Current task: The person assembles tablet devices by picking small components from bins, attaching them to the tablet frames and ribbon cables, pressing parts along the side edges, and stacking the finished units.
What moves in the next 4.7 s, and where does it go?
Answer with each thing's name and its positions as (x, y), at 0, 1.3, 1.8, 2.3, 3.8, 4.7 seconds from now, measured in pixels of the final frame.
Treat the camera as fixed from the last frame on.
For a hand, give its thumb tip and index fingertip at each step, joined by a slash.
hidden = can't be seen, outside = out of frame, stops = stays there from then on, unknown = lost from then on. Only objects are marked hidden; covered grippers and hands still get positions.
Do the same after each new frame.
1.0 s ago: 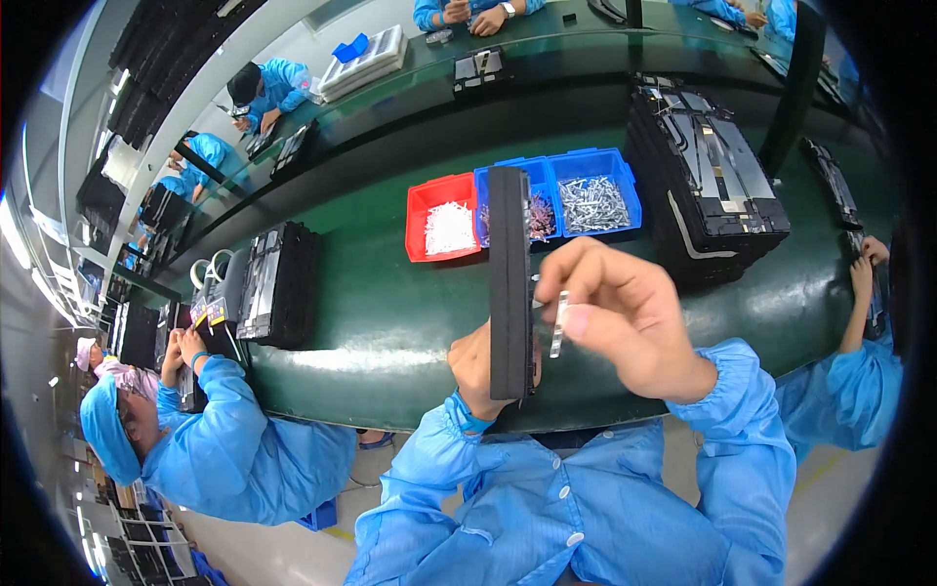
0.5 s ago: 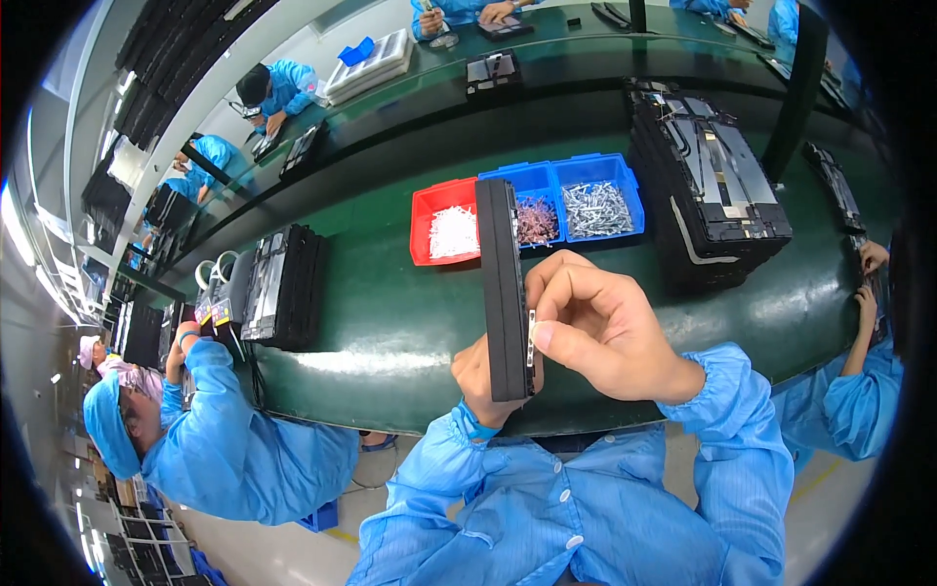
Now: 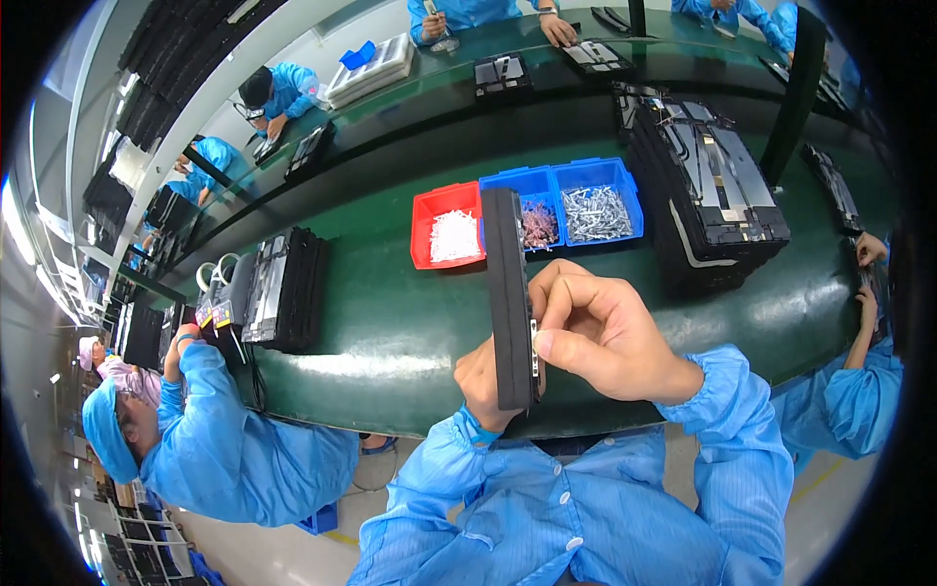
black tablet frame with silver battery: (511, 299) (525, 299) (527, 295) (702, 178) (708, 360) (281, 282)
small silver button strip: (534, 349) (559, 350) hidden hidden hidden hidden
tall stack of black tablet frames: (706, 193) (706, 193) (706, 193) hidden (683, 370) (321, 285)
left hand: (533, 344)/(525, 328) (545, 345)/(516, 302) (531, 347)/(522, 320) (661, 200)/(654, 202) (587, 464)/(581, 401) (339, 364)/(318, 356)
right hand: (537, 349)/(550, 347) (560, 349)/(567, 320) (576, 366)/(583, 306) (766, 202)/(749, 179) (716, 429)/(703, 417) (398, 343)/(395, 289)

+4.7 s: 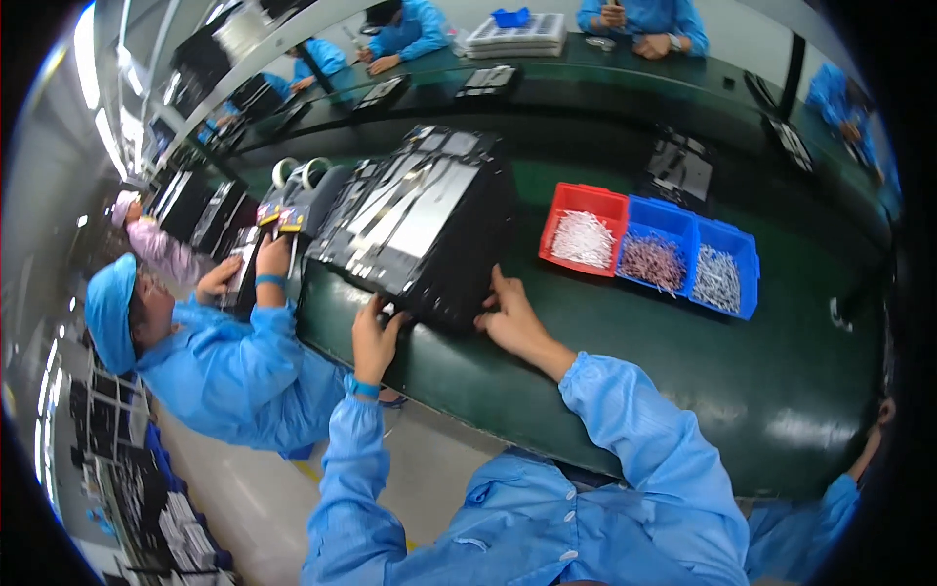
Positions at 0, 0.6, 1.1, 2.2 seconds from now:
black tablet frame with silver battery: (395, 209) (394, 192) (423, 181) (423, 181)
tall stack of black tablet frames: (425, 227) (415, 213) (436, 208) (436, 208)
black tablet frame with silver battery: (679, 167) (679, 167) (657, 168) (682, 420)
left hand: (407, 314)/(388, 297) (395, 304)/(375, 286) (443, 326)/(441, 323) (612, 375)/(620, 341)
right hand: (483, 318)/(500, 263) (502, 292)/(483, 260) (652, 183)/(675, 185) (718, 468)/(722, 442)

